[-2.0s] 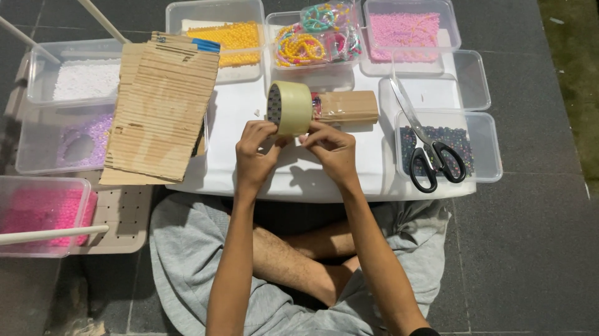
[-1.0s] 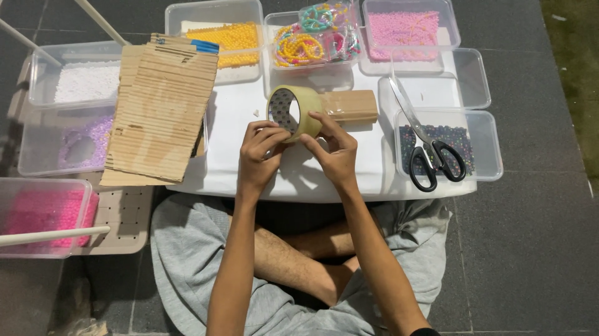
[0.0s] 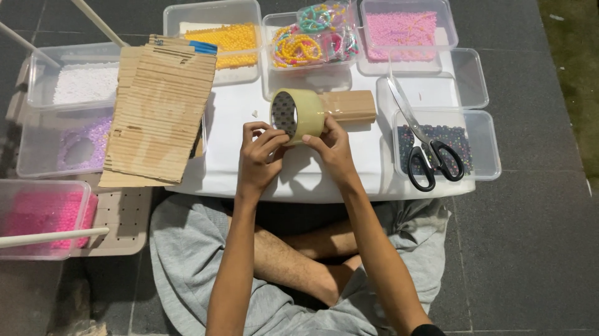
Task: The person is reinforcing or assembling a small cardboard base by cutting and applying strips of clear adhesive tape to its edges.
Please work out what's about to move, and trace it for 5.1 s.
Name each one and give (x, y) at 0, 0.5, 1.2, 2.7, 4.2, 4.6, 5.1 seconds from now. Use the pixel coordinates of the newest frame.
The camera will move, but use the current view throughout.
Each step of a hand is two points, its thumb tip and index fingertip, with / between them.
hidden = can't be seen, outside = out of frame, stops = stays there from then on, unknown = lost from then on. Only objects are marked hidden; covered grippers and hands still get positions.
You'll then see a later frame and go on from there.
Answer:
roll of clear packing tape: (298, 116) (297, 117) (295, 116) (292, 113) (294, 113) (292, 111) (284, 115)
left hand: (292, 143)/(291, 143) (288, 144)/(291, 145) (283, 143)/(289, 146) (277, 147)/(286, 149) (289, 139)/(285, 144) (288, 139)/(284, 147) (294, 135)/(269, 107)
right hand: (301, 139)/(306, 115) (305, 124)/(301, 111) (306, 126)/(307, 106) (295, 135)/(299, 116) (300, 135)/(301, 116) (300, 139)/(302, 116) (290, 137)/(288, 114)

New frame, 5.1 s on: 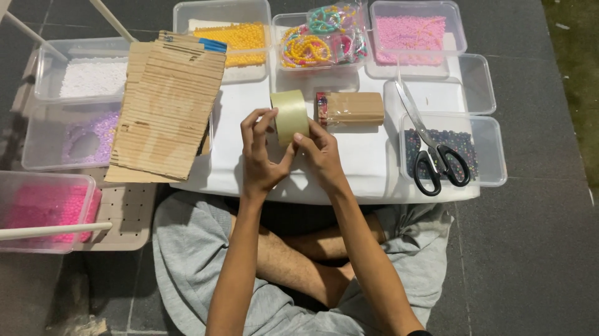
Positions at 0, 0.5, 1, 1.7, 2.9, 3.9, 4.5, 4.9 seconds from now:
roll of clear packing tape: (290, 117) (285, 118) (283, 119) (290, 122) (287, 116) (288, 116) (269, 109) (274, 110)
left hand: (300, 137)/(276, 109) (288, 141)/(274, 122) (283, 146)/(269, 111) (294, 153)/(262, 99) (283, 147)/(285, 143) (289, 150)/(288, 150) (274, 147)/(283, 138) (281, 142)/(289, 137)
right hand: (296, 139)/(295, 116) (288, 140)/(289, 114) (285, 145)/(284, 122) (297, 138)/(294, 127) (291, 128)/(294, 123) (297, 126)/(298, 118) (279, 131)/(295, 120) (293, 130)/(300, 122)

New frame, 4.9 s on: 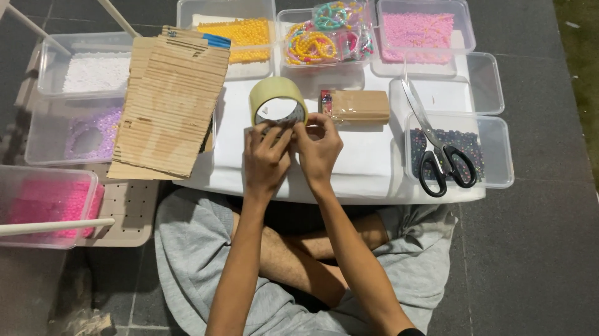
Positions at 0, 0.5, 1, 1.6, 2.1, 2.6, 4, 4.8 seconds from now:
roll of clear packing tape: (278, 105) (272, 109) (278, 116) (279, 128) (280, 106) (282, 112) stops
left hand: (284, 138)/(293, 133) (295, 138)/(243, 96) (283, 148)/(266, 126) (283, 152)/(281, 131) (275, 144)/(275, 128) (287, 144)/(281, 135) (290, 142)/(281, 130) (288, 139)/(279, 131)
right hand: (297, 125)/(305, 117) (297, 122)/(304, 121) (293, 115)/(305, 106) (292, 116)/(303, 116) (300, 115)/(292, 101) (297, 126)/(290, 120) (291, 129)/(292, 116) (289, 131)/(290, 113)

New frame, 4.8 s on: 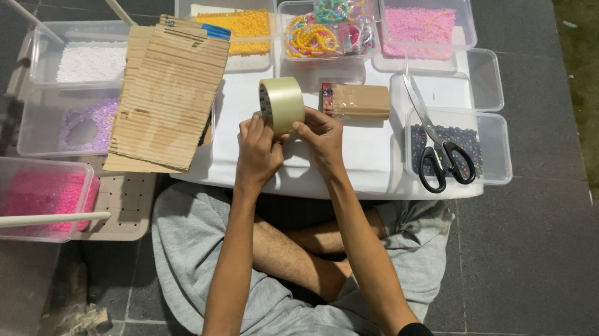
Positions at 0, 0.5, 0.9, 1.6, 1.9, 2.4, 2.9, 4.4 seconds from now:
left hand: (290, 133)/(281, 124) (288, 132)/(280, 134) (289, 132)/(279, 132) (271, 139)/(279, 132) (272, 138)/(278, 137) (277, 131)/(277, 137) (284, 133)/(279, 139) (289, 134)/(279, 136)
right hand: (292, 125)/(293, 107) (294, 129)/(298, 110) (297, 129)/(297, 107) (291, 127)/(298, 118) (292, 131)/(294, 119) (290, 133)/(292, 110) (292, 132)/(294, 118) (295, 127)/(299, 109)

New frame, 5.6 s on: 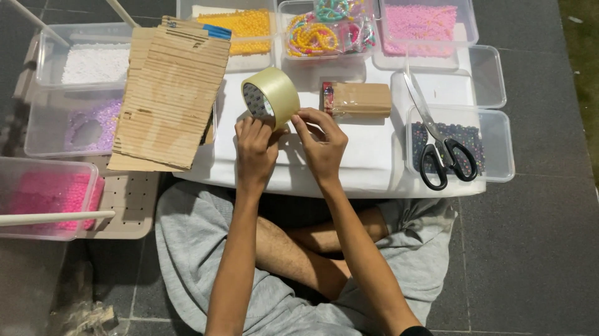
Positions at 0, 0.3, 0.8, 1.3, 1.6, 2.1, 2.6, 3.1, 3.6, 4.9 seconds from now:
roll of clear packing tape: (271, 97) (268, 98) (278, 96) (283, 96) (290, 99) (299, 108) (298, 105) (289, 108) (299, 107) (315, 120)
left hand: (291, 131)/(276, 133) (292, 131)/(278, 126) (285, 133)/(286, 127) (279, 124)/(286, 125) (288, 125)/(291, 129) (284, 111)/(273, 90) (286, 114)/(281, 106) (269, 111)/(267, 124) (271, 118)/(274, 126) (286, 119)/(283, 123)
right hand: (292, 116)/(298, 113) (295, 116)/(300, 112) (301, 116)/(301, 117) (299, 122)/(302, 122) (308, 124)/(310, 124) (283, 138)/(288, 132) (283, 130)/(286, 134) (286, 132)/(283, 134) (301, 131)/(295, 142) (299, 139)/(292, 131)

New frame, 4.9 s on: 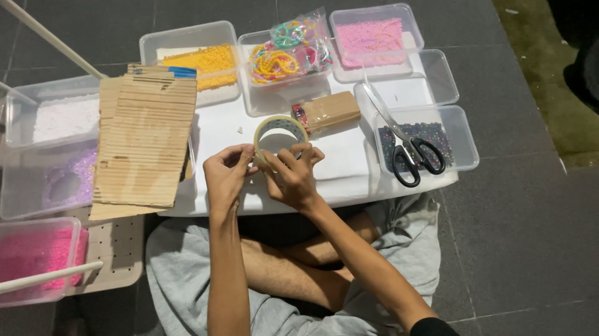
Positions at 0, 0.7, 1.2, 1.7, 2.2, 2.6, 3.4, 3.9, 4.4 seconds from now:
roll of clear packing tape: (281, 142) (273, 145) (272, 141) (275, 139) (272, 142) (273, 152) (282, 163) (274, 165) (292, 158)
corrugated cardboard sheet: (145, 141) (145, 141) (145, 141) (145, 141) (145, 141) (145, 141) (145, 141) (138, 142) (124, 157)
left hand: (254, 145)/(252, 148) (240, 148)/(245, 155) (226, 142)/(229, 144) (251, 146)/(254, 147) (236, 134)/(240, 139) (228, 128)/(230, 132) (222, 130)/(223, 130) (213, 122)/(204, 120) (226, 110)/(234, 114)
right hand: (268, 162)/(260, 155) (260, 166)/(255, 163) (265, 166)/(261, 166) (259, 159)/(265, 165) (258, 164)/(267, 170) (268, 176)/(282, 178) (293, 185)/(304, 182) (283, 190)/(293, 189) (303, 184)/(311, 183)

